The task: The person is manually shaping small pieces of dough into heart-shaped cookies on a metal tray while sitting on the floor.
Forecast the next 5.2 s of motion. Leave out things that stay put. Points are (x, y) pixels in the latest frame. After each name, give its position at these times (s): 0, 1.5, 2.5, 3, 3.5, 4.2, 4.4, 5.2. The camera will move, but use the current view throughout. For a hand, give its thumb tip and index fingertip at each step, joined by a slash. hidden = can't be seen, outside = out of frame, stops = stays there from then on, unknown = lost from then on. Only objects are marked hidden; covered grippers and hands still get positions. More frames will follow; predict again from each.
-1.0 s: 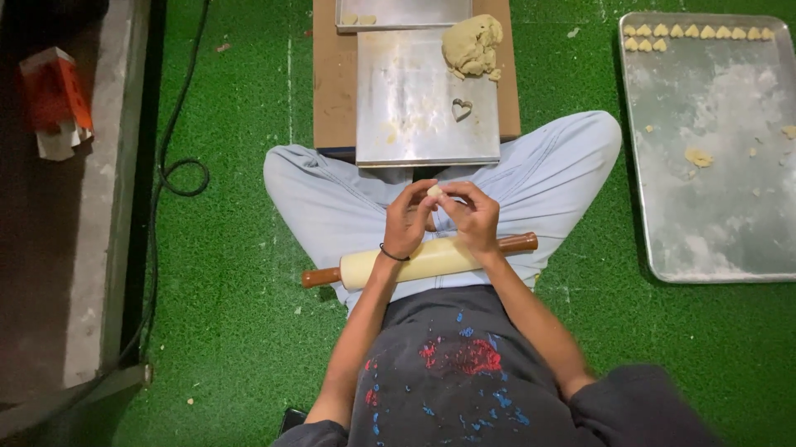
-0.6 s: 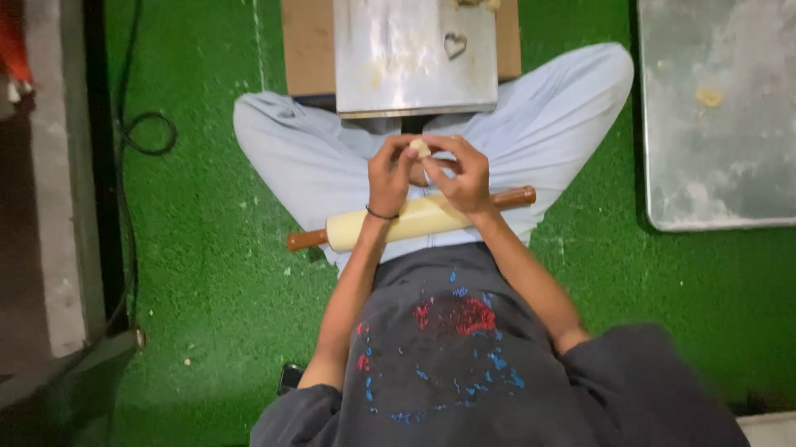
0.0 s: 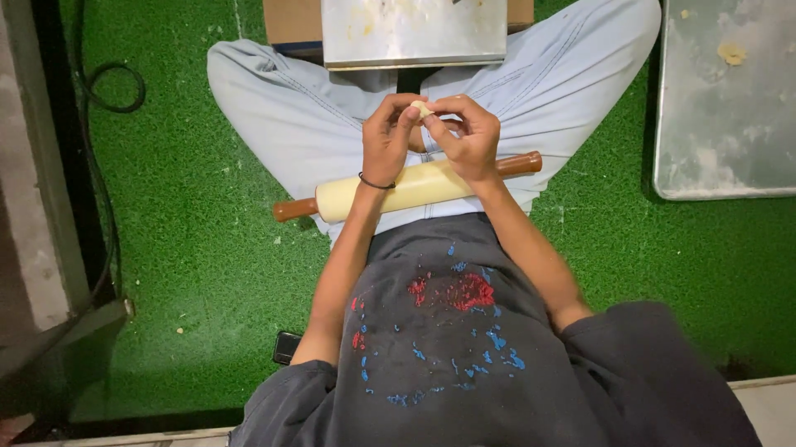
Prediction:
small dough ball: (420, 109) (407, 126) hidden hidden hidden hidden hidden hidden
left hand: (418, 109)/(425, 101) (377, 111)/(416, 87) (399, 150)/(441, 97) (390, 150)/(409, 98) (411, 157)/(447, 119) (409, 174)/(431, 135) (395, 182)/(414, 129) (379, 161)/(430, 111)
right hand: (427, 116)/(430, 105) (414, 141)/(416, 131) (439, 257)/(447, 127) (423, 273)/(405, 166) (449, 283)/(397, 169) (424, 226)/(411, 134) (410, 299)/(395, 168) (412, 281)/(384, 164)

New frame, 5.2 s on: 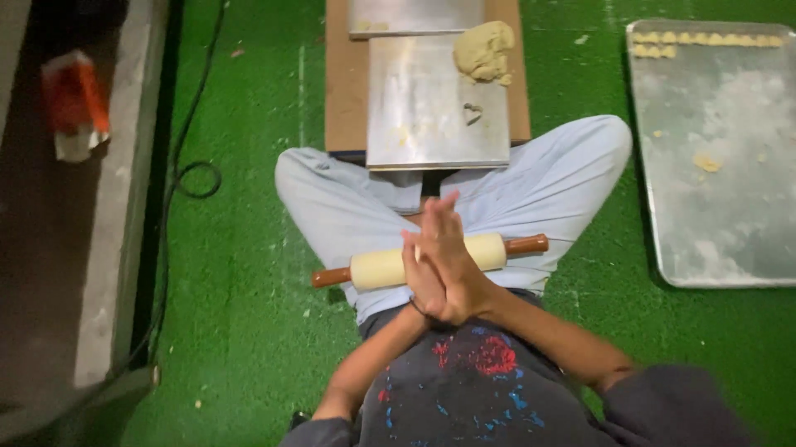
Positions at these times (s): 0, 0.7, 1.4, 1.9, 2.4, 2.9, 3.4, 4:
small dough ball: hidden hidden hidden hidden (405, 206) (425, 158) (432, 166) (430, 172)
heart-shaped metal cookie cutter: (471, 114) (471, 114) (471, 114) (471, 114) (471, 114) (471, 114) (475, 140) (464, 128)
left hand: (400, 232)/(440, 195) (397, 235)/(425, 200) (385, 245)/(419, 214) (399, 231)/(435, 205) (388, 176)/(404, 164) (420, 169)/(419, 153) (430, 180)/(432, 163) (429, 187)/(427, 163)
right hand: (428, 316)/(407, 224) (422, 321)/(394, 230) (417, 302)/(403, 225) (421, 331)/(390, 241) (414, 214)/(406, 195) (427, 168)/(427, 155) (475, 160)/(476, 139) (470, 150)/(468, 131)

